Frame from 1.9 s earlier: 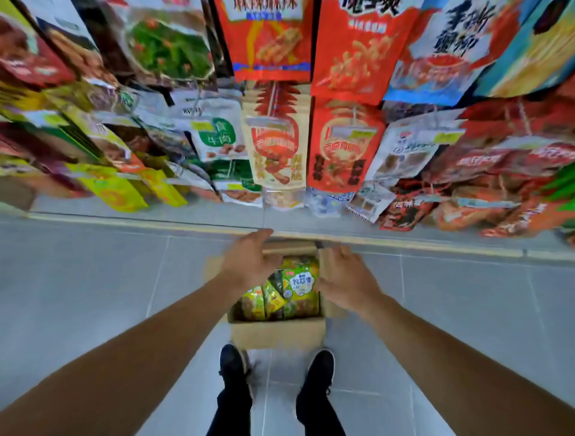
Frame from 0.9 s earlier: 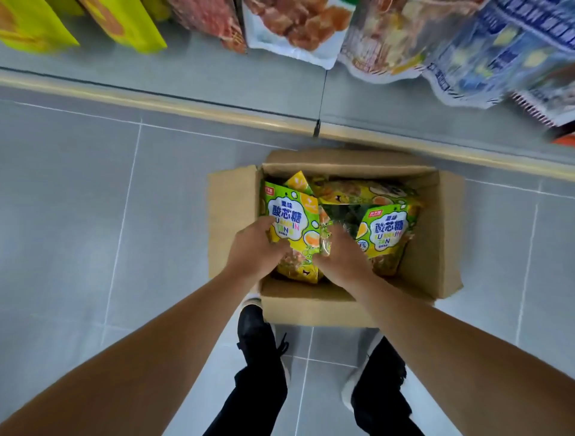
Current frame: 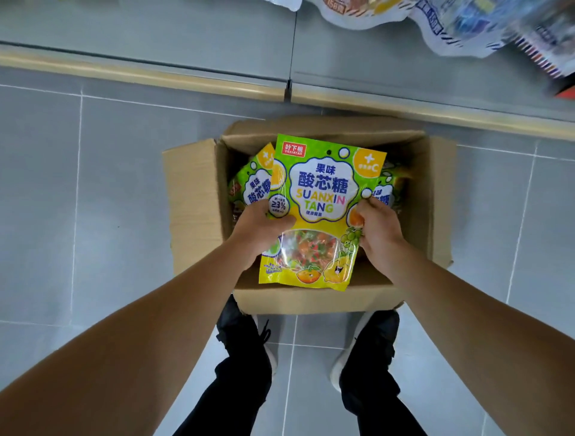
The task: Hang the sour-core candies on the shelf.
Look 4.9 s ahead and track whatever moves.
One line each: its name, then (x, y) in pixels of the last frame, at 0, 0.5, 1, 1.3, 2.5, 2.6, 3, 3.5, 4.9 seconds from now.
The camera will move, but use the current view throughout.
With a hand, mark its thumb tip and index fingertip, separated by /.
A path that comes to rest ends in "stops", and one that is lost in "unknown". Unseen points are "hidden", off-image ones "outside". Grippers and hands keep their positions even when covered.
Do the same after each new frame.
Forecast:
green-yellow sour-core candy bag: (316, 214) (366, 215) hidden hidden hidden hidden hidden hidden hidden
left hand: (293, 220)/(287, 223) (329, 222)/(330, 218) unknown
right hand: (351, 210)/(347, 215) (438, 213)/(417, 208) unknown

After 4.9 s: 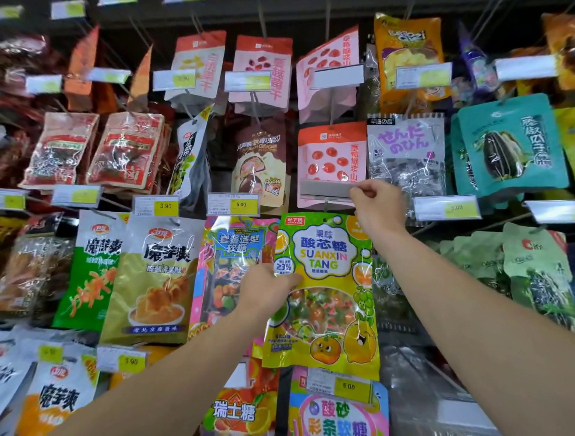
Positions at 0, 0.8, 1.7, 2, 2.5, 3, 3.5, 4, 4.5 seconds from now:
green-yellow sour-core candy bag: (324, 292) (326, 293) (320, 285) (304, 279) (298, 288) stops
clear price tag holder with yellow label: (327, 189) (325, 210) stops
left hand: (300, 274)/(280, 283) (306, 281)/(294, 288) (300, 302)/(292, 287) (279, 332)/(280, 308) outside unknown
right hand: (353, 188)/(348, 189) (328, 301)/(361, 264) (327, 304)/(356, 275) (316, 341)/(353, 310) outside unknown

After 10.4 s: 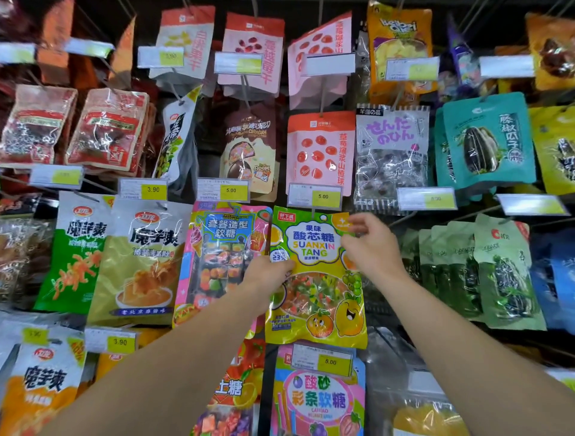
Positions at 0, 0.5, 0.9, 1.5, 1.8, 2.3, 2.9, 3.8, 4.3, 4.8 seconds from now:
green-yellow sour-core candy bag: (315, 274) (316, 277) (310, 272) (278, 266) (206, 326) stops
left hand: (293, 261)/(282, 269) (309, 284)/(288, 250) (301, 311)/(312, 274) (303, 313)/(309, 274) (255, 369)/(262, 323) outside unknown
right hand: (342, 238)/(345, 221) (331, 285)/(345, 258) (326, 286)/(341, 263) (324, 296)/(347, 274) (291, 375)/(318, 341) outside unknown

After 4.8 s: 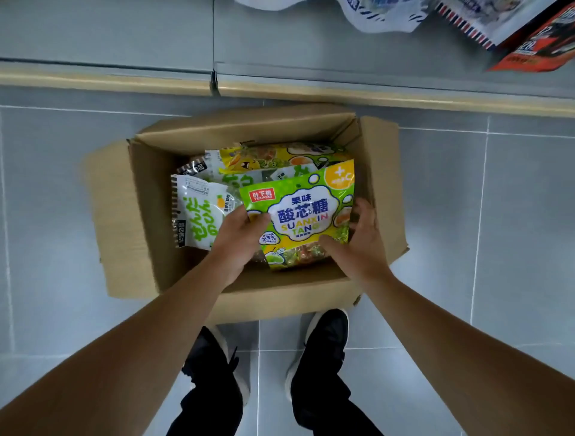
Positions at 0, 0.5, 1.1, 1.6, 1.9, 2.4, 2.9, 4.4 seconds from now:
green-yellow sour-core candy bag: (301, 216) (276, 222) hidden hidden hidden hidden hidden hidden
left hand: (271, 214)/(275, 216) (220, 200)/(229, 199) unknown
right hand: (318, 238)/(349, 200) (320, 241)/(333, 235) unknown

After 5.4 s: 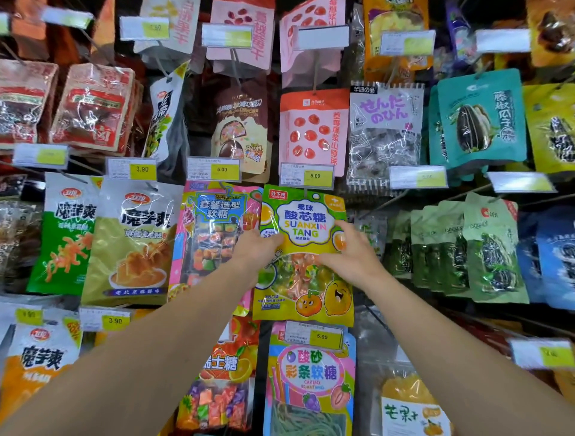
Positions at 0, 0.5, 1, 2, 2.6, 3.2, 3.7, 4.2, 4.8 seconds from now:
green-yellow sour-core candy bag: (304, 254) (307, 254) (296, 251) (194, 265) hidden hidden hidden hidden hidden
left hand: (282, 231)/(263, 231) (287, 282)/(280, 243) (294, 295)/(288, 257) outside unknown
right hand: (314, 257)/(332, 221) (315, 263)/(337, 229) (310, 265)/(332, 237) outside unknown

